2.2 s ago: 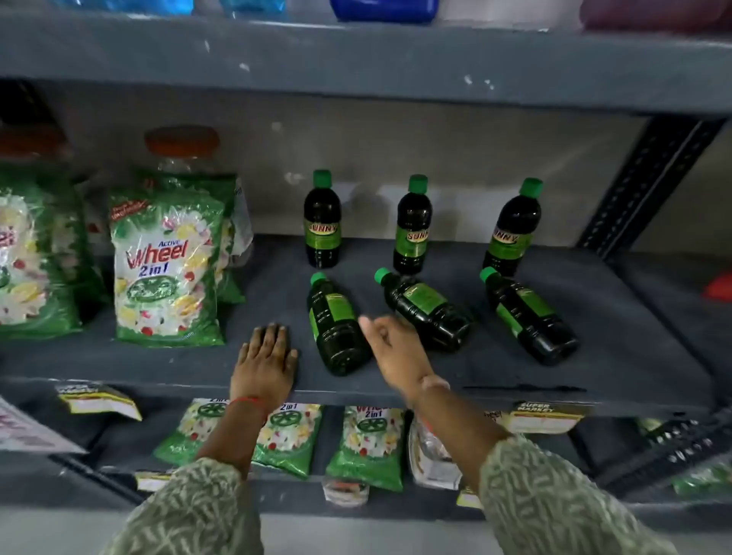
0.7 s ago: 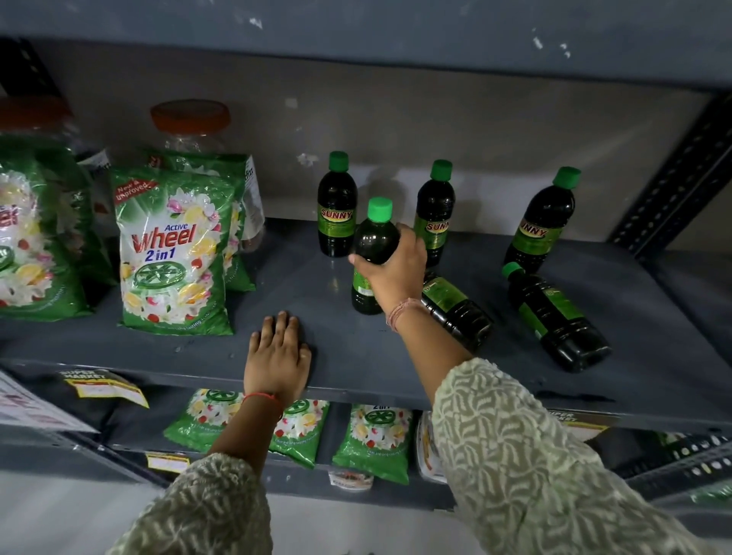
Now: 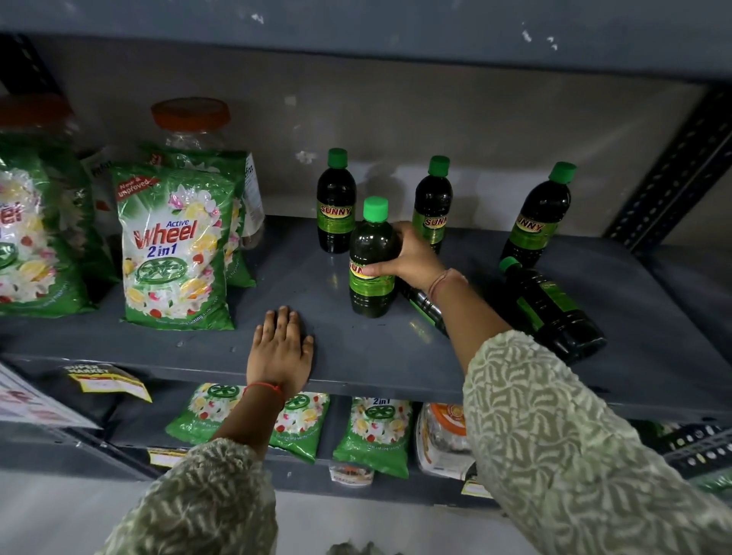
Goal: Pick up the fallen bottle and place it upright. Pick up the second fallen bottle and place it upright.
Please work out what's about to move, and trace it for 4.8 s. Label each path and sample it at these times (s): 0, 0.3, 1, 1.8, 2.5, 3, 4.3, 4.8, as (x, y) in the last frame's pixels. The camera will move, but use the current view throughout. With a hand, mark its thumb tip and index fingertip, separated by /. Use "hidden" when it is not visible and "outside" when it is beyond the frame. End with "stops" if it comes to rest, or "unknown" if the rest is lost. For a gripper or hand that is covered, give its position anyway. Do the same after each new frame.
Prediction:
dark Sunny bottle with green cap: (373, 259) (375, 260) (377, 311) stops
dark Sunny bottle with green cap: (423, 304) (423, 304) (423, 304) (435, 280) (456, 265) (456, 264) (441, 312) (439, 320)
right hand: (363, 274)/(376, 237) (370, 275)/(381, 242) (367, 348)/(385, 304) (411, 292)/(438, 284) (423, 243)/(476, 229) (441, 258)/(463, 239) (436, 364)/(447, 327) (439, 371)/(446, 329)

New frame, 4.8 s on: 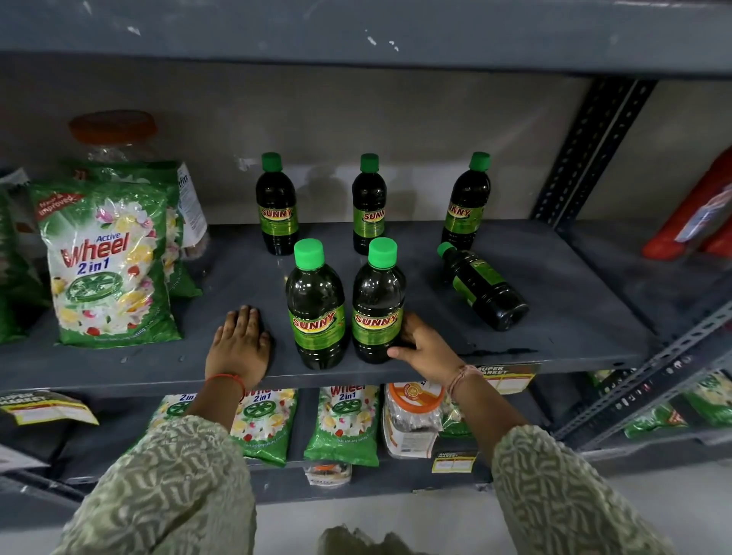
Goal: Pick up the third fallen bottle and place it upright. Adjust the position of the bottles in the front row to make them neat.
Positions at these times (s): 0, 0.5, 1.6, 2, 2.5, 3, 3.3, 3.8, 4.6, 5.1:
dark Sunny bottle with green cap: (377, 303) (379, 302) (379, 302) (379, 302) (379, 302) (379, 302) (379, 302) (379, 302) (405, 309) (413, 308)
dark Sunny bottle with green cap: (483, 286) (479, 279) (446, 253) (440, 260) (444, 253) (442, 255) (432, 292) (433, 300) (524, 299) (541, 299)
left hand: (263, 329)/(251, 303) (270, 325)/(258, 301) (265, 329)/(252, 303) (266, 329)/(251, 302) (268, 326)/(254, 301) (268, 330)/(253, 304) (266, 329)/(252, 304) (252, 325)/(248, 330) (433, 359)/(387, 347) (441, 360)/(394, 342)
right hand: (386, 353)/(390, 314) (463, 270)/(492, 256) (425, 233)/(457, 220) (427, 246)/(445, 214) (436, 243)/(446, 226) (418, 300)/(450, 270) (414, 341)/(435, 303) (408, 353)/(437, 309) (493, 347)/(521, 318) (511, 352)/(540, 319)

